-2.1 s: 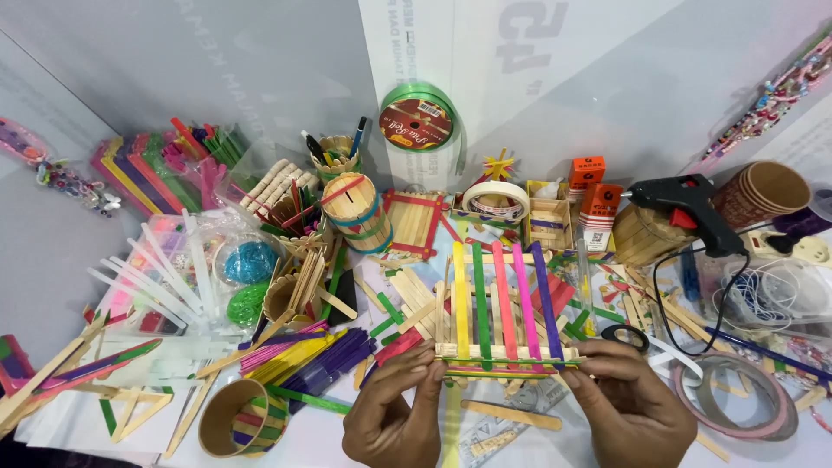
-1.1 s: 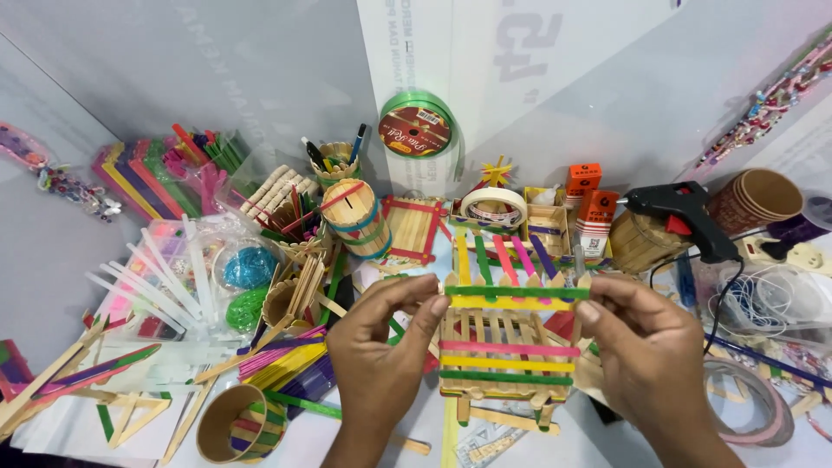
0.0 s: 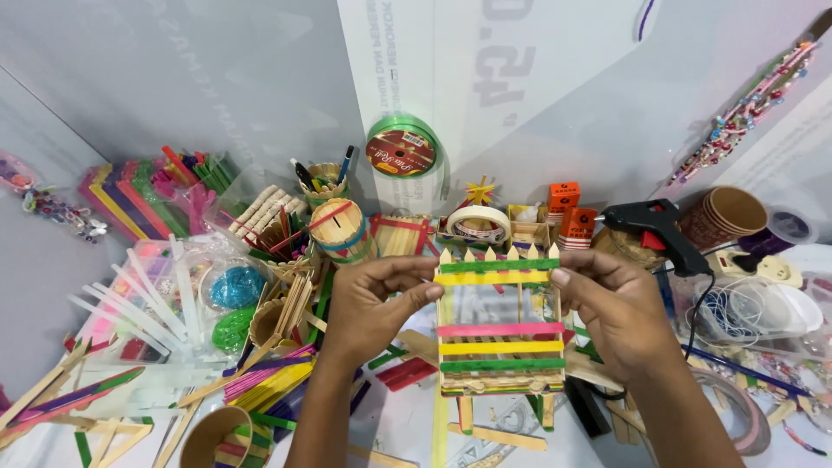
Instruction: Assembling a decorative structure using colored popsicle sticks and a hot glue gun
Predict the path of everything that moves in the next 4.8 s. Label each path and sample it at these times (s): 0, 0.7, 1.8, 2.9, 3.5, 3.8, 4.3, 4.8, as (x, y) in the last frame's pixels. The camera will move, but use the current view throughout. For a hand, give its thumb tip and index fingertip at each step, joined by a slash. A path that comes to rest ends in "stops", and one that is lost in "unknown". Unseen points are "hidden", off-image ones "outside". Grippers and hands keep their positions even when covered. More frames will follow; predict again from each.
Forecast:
colorful popsicle stick structure: (501, 331) (498, 358) (493, 363) (492, 354) (488, 353) (487, 353) (489, 353) (491, 346)
yellow popsicle stick: (494, 277) (493, 305) (489, 311) (502, 298) (550, 279) (547, 250) (545, 259) (536, 258)
left hand: (439, 288)/(436, 259) (439, 311)/(438, 289) (438, 315)/(433, 292) (436, 315)/(430, 283) (431, 316)/(426, 283) (428, 318)/(423, 287) (431, 317)/(426, 286) (433, 313)/(425, 280)
right hand: (560, 272)/(554, 255) (557, 306)/(555, 291) (552, 312)/(554, 302) (562, 325)/(558, 319) (592, 289)/(594, 292) (599, 269)/(599, 268) (587, 276)/(588, 278) (654, 263)/(643, 249)

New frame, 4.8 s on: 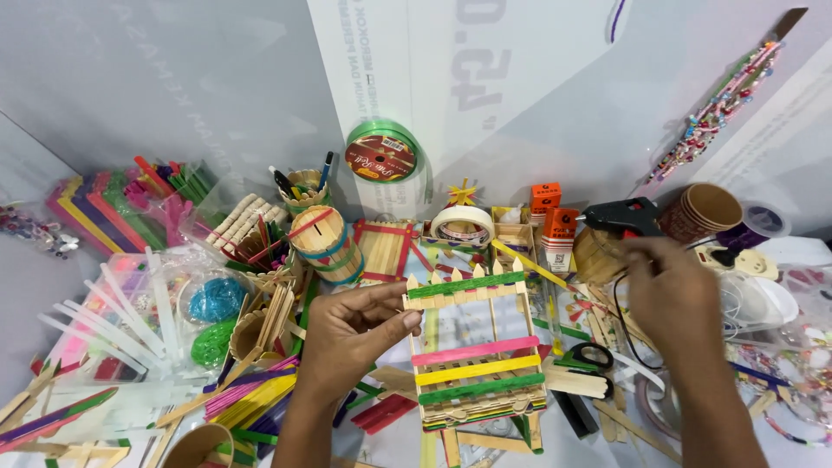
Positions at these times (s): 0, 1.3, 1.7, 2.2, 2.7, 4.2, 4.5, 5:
black hot glue gun: (632, 218) (661, 215) (555, 312) (509, 309) (503, 307) (504, 305) (541, 295) (525, 299)
left hand: (416, 318)/(409, 284) (425, 325)/(420, 279) stops
right hand: (634, 260)/(624, 246) (639, 250)/(637, 215) (551, 343)/(540, 295) (511, 330)/(504, 294) (503, 330)/(500, 292) (503, 330)/(502, 290) (539, 318)/(537, 289) (526, 321)/(525, 290)

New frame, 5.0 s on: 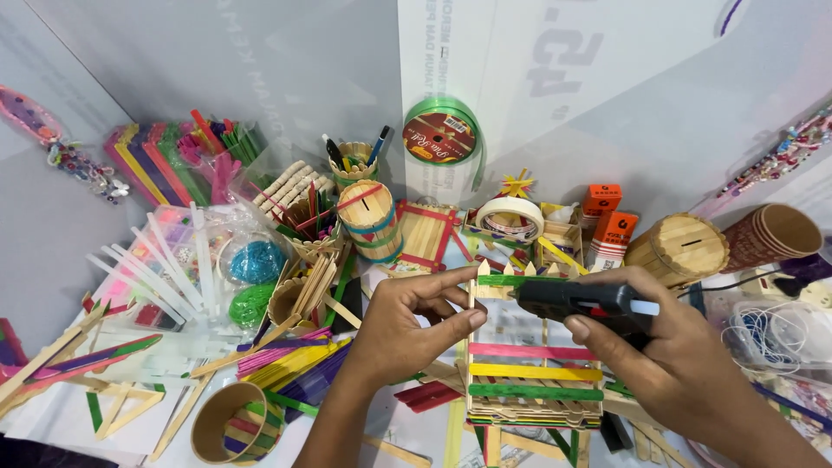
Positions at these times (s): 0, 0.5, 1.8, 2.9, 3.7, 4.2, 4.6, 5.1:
black hot glue gun: (585, 304) (585, 304) (627, 302) (630, 301) (647, 303) (640, 299) (638, 299) (674, 300)
right hand: (582, 327)/(583, 295) (580, 324)/(580, 297) (617, 326)/(618, 300) (621, 317)/(624, 303) (638, 319)/(643, 313) (631, 311)/(630, 305) (630, 314)/(631, 305) (668, 317)/(671, 305)

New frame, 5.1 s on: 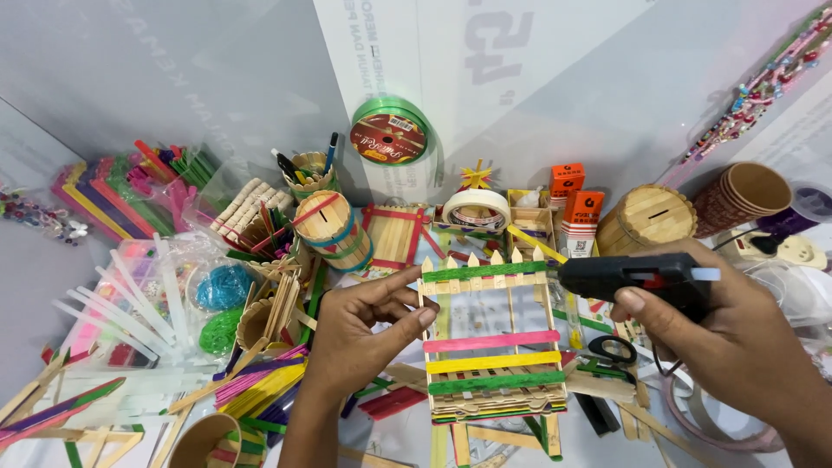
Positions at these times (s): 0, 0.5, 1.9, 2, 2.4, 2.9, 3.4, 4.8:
yellow popsicle stick: (542, 248) (542, 248) (542, 248) (542, 248) (550, 252) (544, 250) (555, 243) (475, 295)
black hot glue gun: (634, 279) (623, 279) (674, 199) stops
left hand: (430, 312)/(422, 267) (430, 314)/(422, 268) (423, 313)/(414, 268) (423, 314)/(414, 271) (425, 312)/(418, 271) (427, 312)/(418, 270) (427, 312)/(417, 267) (424, 303)/(430, 292)
right hand: (630, 297)/(633, 284) (615, 293)/(622, 299) (674, 186)/(717, 178) (681, 186)/(717, 209) (579, 282)/(584, 258) (573, 270)/(572, 262) (574, 270)/(576, 258) (540, 306)/(535, 283)

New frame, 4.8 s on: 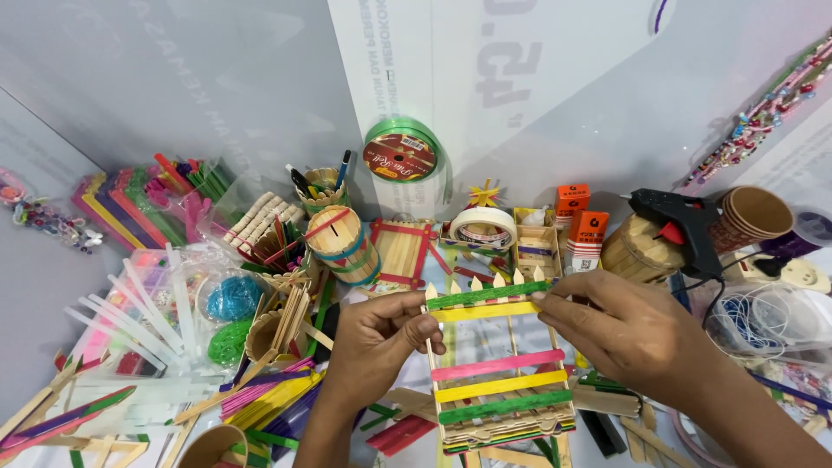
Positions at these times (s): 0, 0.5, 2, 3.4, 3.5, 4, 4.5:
left hand: (434, 318)/(439, 307) (437, 319)/(435, 331) (428, 309)/(441, 327) (432, 315)/(439, 339) (432, 315)/(433, 326) (435, 322)/(432, 297) (431, 320)/(425, 299)
right hand: (548, 323)/(544, 301) (565, 309)/(558, 293) (558, 300)/(550, 301) (555, 301)/(552, 298) (556, 301)/(550, 293) (547, 305)/(544, 280) (545, 313)/(543, 286)

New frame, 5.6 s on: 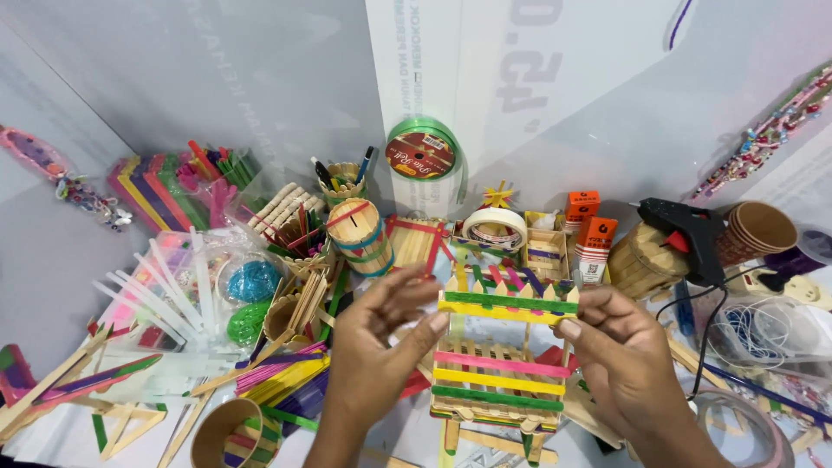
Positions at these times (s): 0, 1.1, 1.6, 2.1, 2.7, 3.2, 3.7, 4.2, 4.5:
colorful popsicle stick structure: (502, 354) (482, 330) (486, 328) (485, 323) (486, 316) (486, 313) (489, 314) (498, 313) (501, 311)
yellow popsicle stick: (504, 313) (475, 354) (478, 350) (479, 349) (481, 347) (482, 340) (485, 343) (499, 333) (503, 333)
left hand: (444, 319)/(430, 271) (437, 339)/(449, 356) (460, 341)/(471, 350) (464, 339)/(472, 366) (485, 345)/(510, 351) (513, 355)/(521, 370) (513, 354)/(528, 360) (394, 317)/(407, 302) (443, 299)/(452, 271)
right hand: (569, 327)/(576, 302) (523, 385)/(540, 365) (526, 383)/(544, 367) (529, 383)/(547, 365) (530, 379)/(546, 365) (530, 377)/(548, 361) (533, 376)/(550, 360) (551, 367)/(568, 351) (552, 367)/(570, 350)

